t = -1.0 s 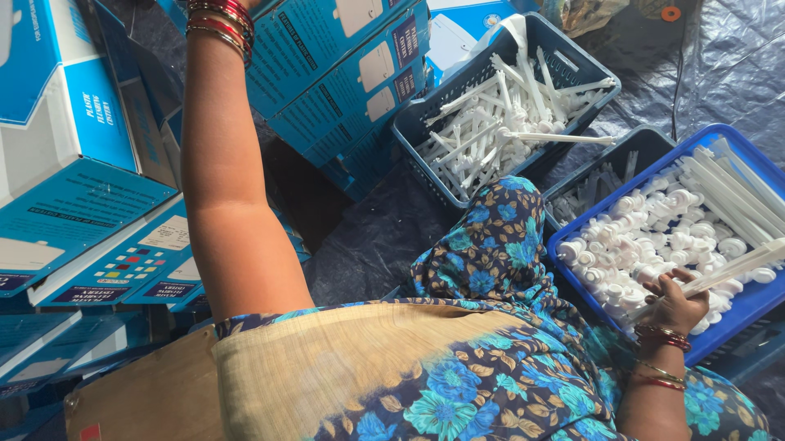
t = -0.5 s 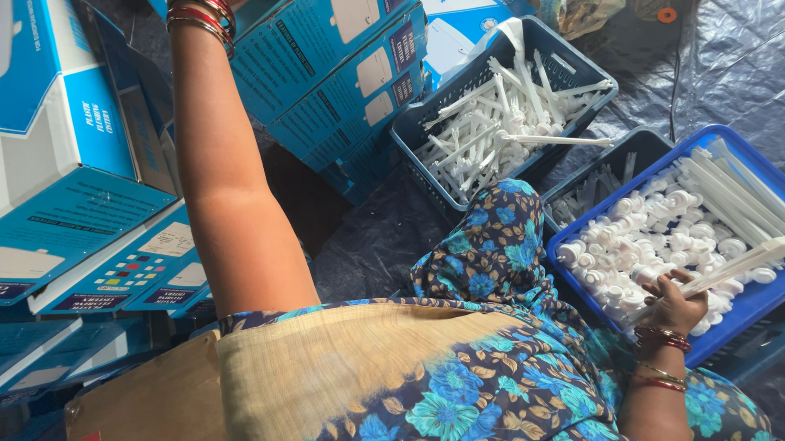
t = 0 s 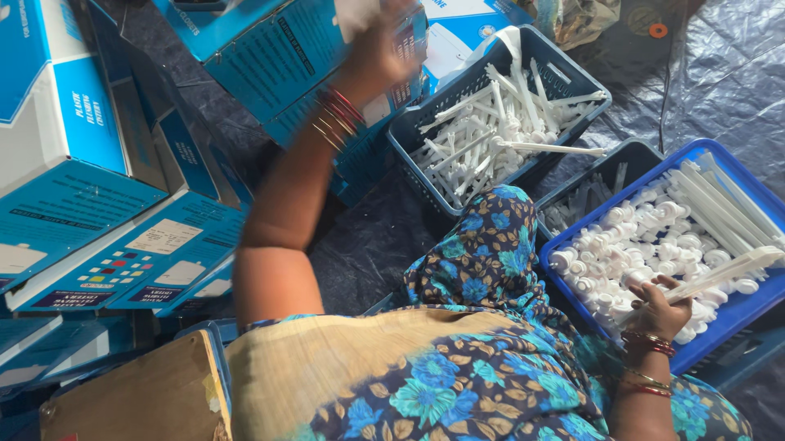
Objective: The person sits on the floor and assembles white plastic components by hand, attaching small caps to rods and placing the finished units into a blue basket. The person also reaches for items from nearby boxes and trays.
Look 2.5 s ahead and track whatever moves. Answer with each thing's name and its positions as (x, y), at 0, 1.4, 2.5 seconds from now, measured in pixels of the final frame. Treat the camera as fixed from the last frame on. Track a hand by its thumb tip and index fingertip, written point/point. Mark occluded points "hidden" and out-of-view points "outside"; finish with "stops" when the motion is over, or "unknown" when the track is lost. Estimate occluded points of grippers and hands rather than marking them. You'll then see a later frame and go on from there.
bunch of white plastic rods: (704, 283) (741, 287) (709, 310)
left hand: (429, 59)/outside (684, 261)/(690, 257) (685, 281)/(700, 266)
right hand: (649, 278)/(667, 272) (723, 286)/(733, 283) (681, 286)/(695, 277)

